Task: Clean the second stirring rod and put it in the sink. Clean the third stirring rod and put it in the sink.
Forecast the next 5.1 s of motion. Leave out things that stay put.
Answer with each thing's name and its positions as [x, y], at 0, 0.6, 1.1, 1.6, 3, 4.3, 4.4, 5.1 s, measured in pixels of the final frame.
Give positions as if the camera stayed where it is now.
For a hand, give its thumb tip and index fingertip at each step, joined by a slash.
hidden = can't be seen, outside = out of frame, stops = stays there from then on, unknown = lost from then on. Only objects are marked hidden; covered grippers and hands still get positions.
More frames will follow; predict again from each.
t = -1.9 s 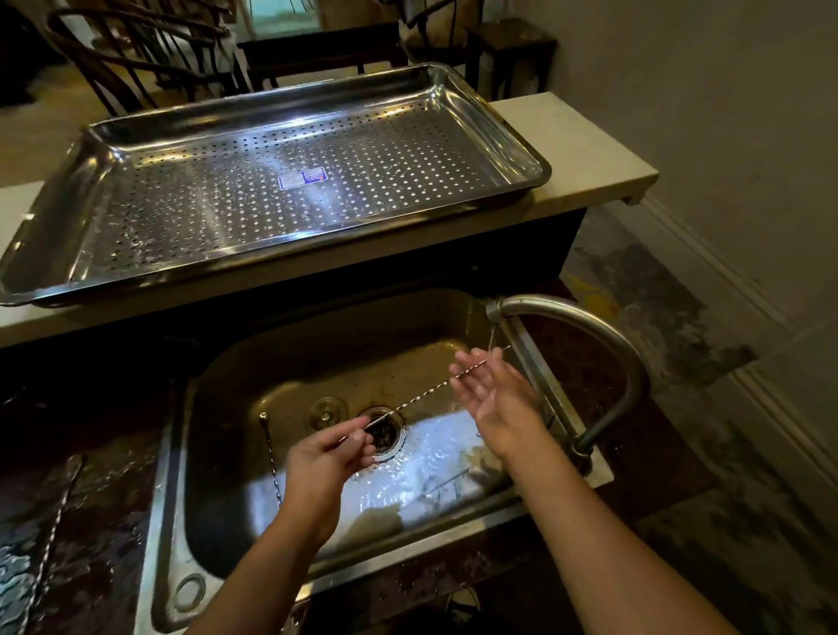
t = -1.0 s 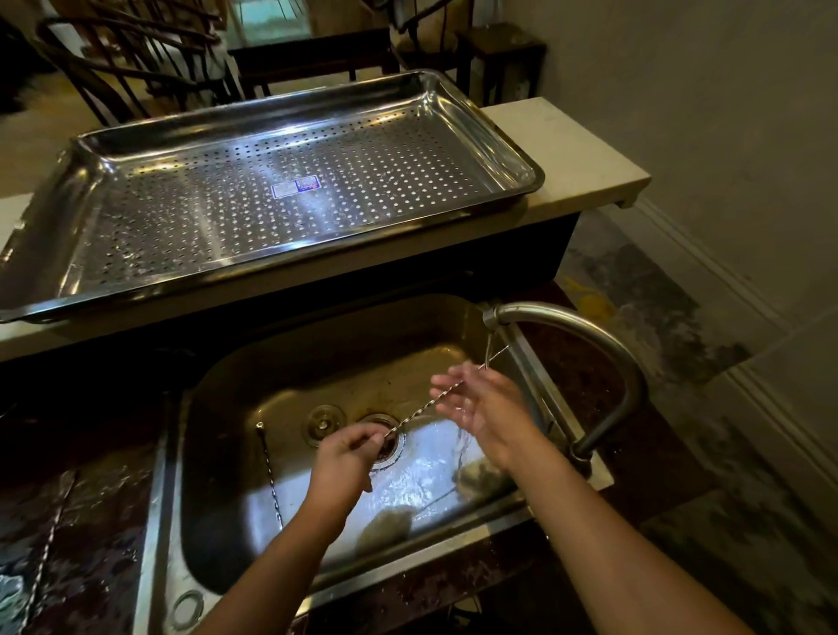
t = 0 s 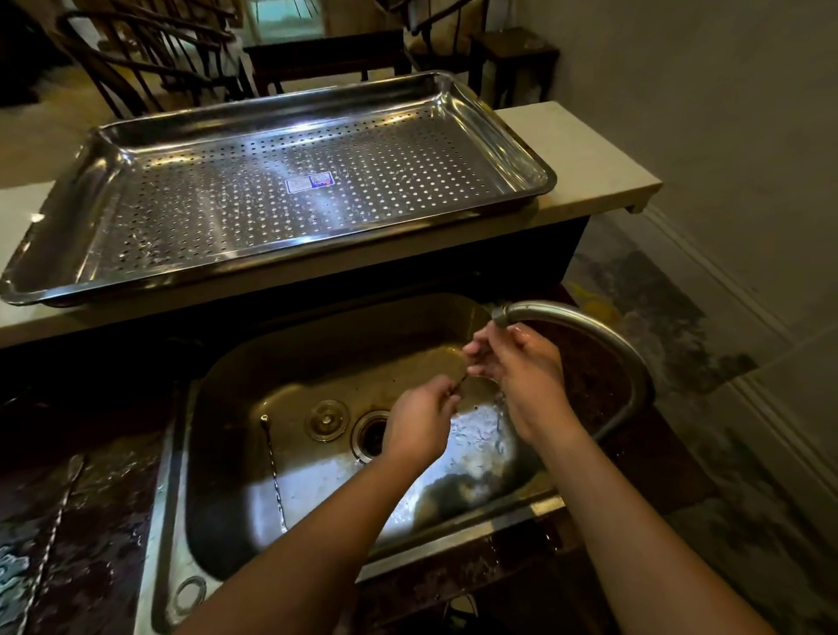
twisted metal stirring rod: [462, 380] [462, 369] [425, 391] [426, 416] [281, 478] [290, 463] stops
twisted metal stirring rod: [51, 543] [51, 543] [51, 543] [51, 543] [51, 543] [21, 566] [21, 567] [65, 541]
left hand: [457, 396]/[458, 394] [460, 356]/[473, 353] [400, 385]/[412, 382] [361, 463]/[369, 470] [284, 505]/[286, 511] [33, 573]/[28, 575] [28, 575]/[29, 576] [87, 548]/[68, 555]
right hand: [486, 324]/[474, 334] [489, 380]/[471, 386] [450, 372]/[446, 376] [484, 357]/[476, 359] [416, 492]/[425, 502] [465, 440]/[440, 459] [473, 429]/[453, 442] unknown

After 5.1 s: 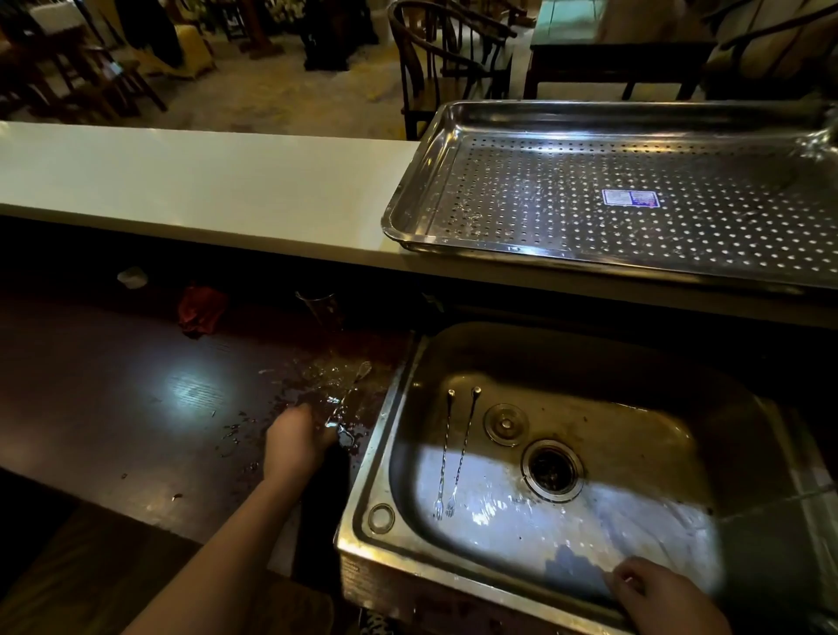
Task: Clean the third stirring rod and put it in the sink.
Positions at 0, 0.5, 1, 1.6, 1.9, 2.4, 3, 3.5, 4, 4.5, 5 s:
twisted metal stirring rod: [327, 423] [481, 452] [607, 521] [612, 529] [621, 531] [623, 528] [636, 537] [661, 529] [680, 529] [691, 514] [694, 525]
left hand: [327, 432]/[315, 431] [468, 465]/[475, 455] [578, 525]/[591, 524] [585, 534]/[602, 534] [596, 534]/[611, 536] [597, 530]/[611, 532] [614, 537]/[624, 538] [648, 526]/[655, 524] [653, 522]/[670, 535] [663, 508]/[676, 526] [663, 514]/[679, 535]

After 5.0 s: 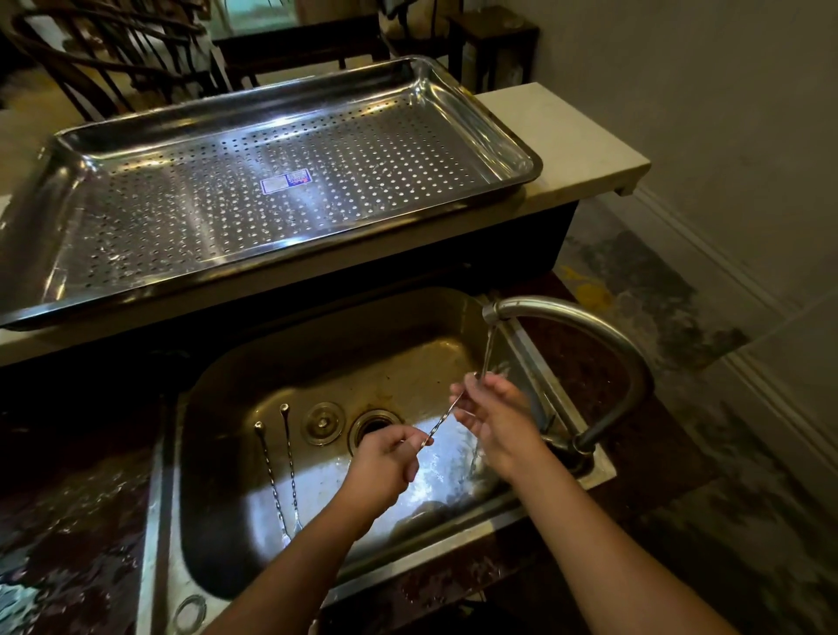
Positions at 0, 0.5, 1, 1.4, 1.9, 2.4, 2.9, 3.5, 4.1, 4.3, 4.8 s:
twisted metal stirring rod: [431, 433] [434, 428] [438, 429] [437, 421] [439, 425] [457, 404] [467, 354] [429, 366] [415, 370] [420, 390] [421, 390]
left hand: [419, 435]/[431, 446] [424, 435]/[434, 448] [424, 436]/[439, 447] [432, 427]/[438, 434] [431, 434]/[437, 441] [447, 417]/[449, 401] [467, 351]/[471, 334] [390, 347]/[400, 351] [349, 385]/[363, 383] [362, 401]/[373, 399] [364, 416]/[369, 406]
right hand: [463, 380]/[463, 377] [467, 373]/[465, 373] [461, 386]/[459, 373] [453, 389]/[453, 387] [460, 376]/[452, 390] [486, 344]/[469, 354] [458, 353]/[450, 367] [449, 366]/[455, 384] [477, 353]/[489, 343] [458, 368]/[448, 374] [483, 357]/[470, 364]

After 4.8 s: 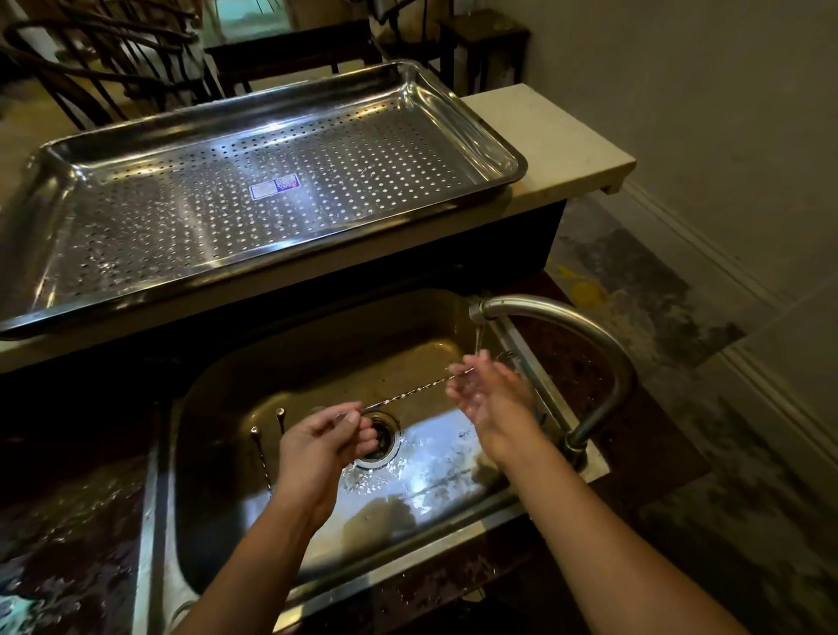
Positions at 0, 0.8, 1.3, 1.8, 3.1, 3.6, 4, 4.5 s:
twisted metal stirring rod: [412, 391] [425, 407] [419, 403] [442, 389] [448, 401] [436, 404] stops
left hand: [356, 418]/[361, 408] [395, 434]/[402, 430] [396, 431]/[399, 446] [444, 400]/[448, 417] [446, 406]/[459, 397] [427, 420]/[426, 420] [421, 414]/[431, 424] [428, 423]/[431, 432]
right hand: [474, 357]/[461, 364] [471, 354]/[455, 359] [468, 339]/[455, 348] [444, 367]/[433, 363] [455, 369]/[447, 376] [474, 352]/[462, 360] [486, 341]/[473, 341] [488, 335]/[473, 346]

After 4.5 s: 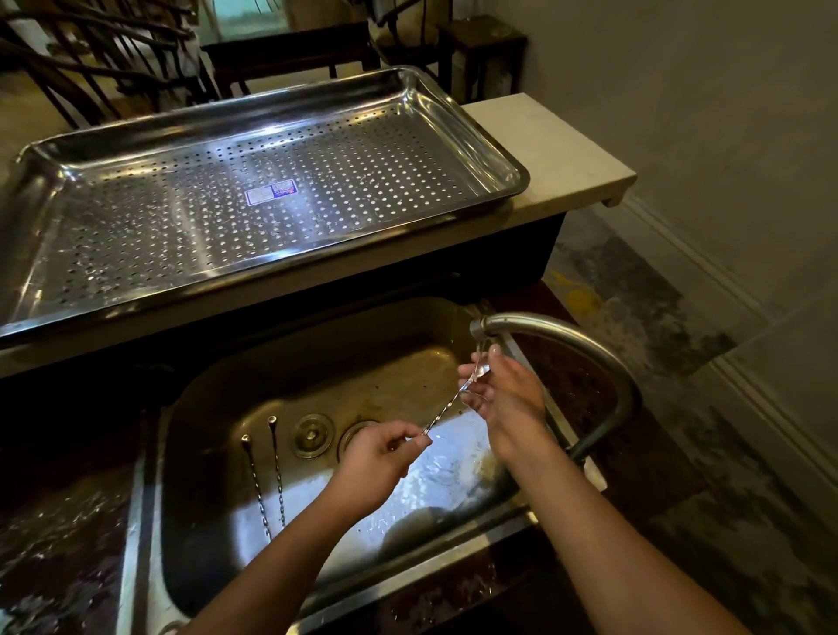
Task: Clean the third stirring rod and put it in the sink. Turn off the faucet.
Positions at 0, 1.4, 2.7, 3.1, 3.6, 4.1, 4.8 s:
twisted metal stirring rod: [433, 422] [434, 425] [262, 501] [266, 496] stops
left hand: [425, 438]/[428, 447] [422, 444]/[425, 447] [245, 506]/[248, 495] [241, 507]/[249, 494] [268, 567]/[262, 551] [266, 571]/[252, 540] [266, 582]/[256, 550]
right hand: [487, 348]/[472, 359] [466, 351]/[457, 362] [414, 492]/[424, 508] [411, 494]/[422, 507] [415, 495]/[427, 508] [478, 456]/[475, 448] [537, 437]/[534, 426]

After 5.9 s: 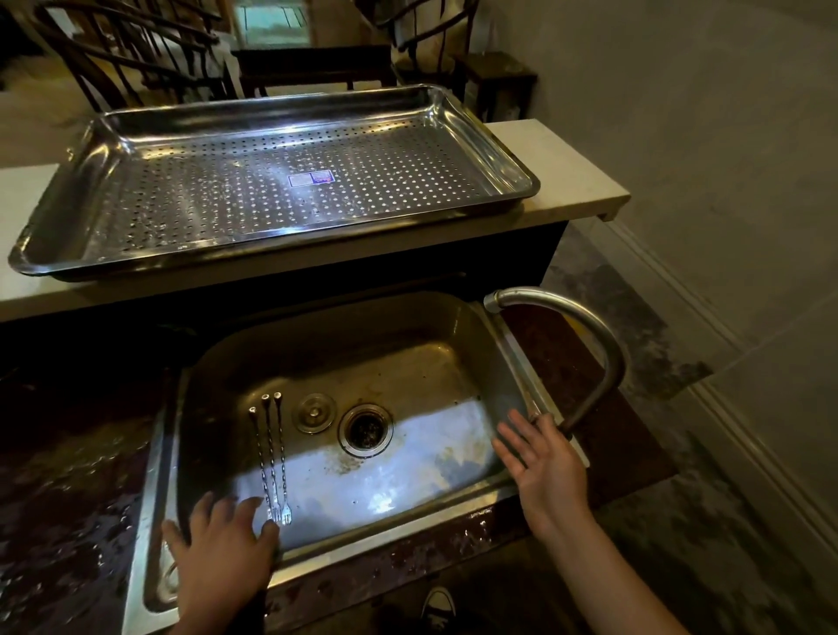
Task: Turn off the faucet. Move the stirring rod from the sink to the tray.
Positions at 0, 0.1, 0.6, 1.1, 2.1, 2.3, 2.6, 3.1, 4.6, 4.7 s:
twisted metal stirring rod: [281, 457] [281, 457] [281, 457] [281, 457] [282, 458] [289, 452] [289, 416] [251, 215] [219, 142] [219, 142]
left hand: [270, 525]/[260, 504] [271, 530]/[259, 510] [255, 521]/[245, 499] [203, 505]/[186, 468] [199, 501]/[181, 471] [197, 505]/[182, 475] [195, 504]/[183, 480] [192, 502]/[184, 492] [182, 488]/[186, 490] [187, 490]/[187, 490]
right hand: [544, 416]/[530, 411] [536, 416]/[532, 407] [427, 436]/[423, 426] [303, 455]/[295, 457] [276, 466]/[287, 468] [288, 460]/[293, 467] [298, 441]/[303, 440] [275, 275]/[277, 275] [225, 165]/[233, 169] [197, 194]/[205, 199]

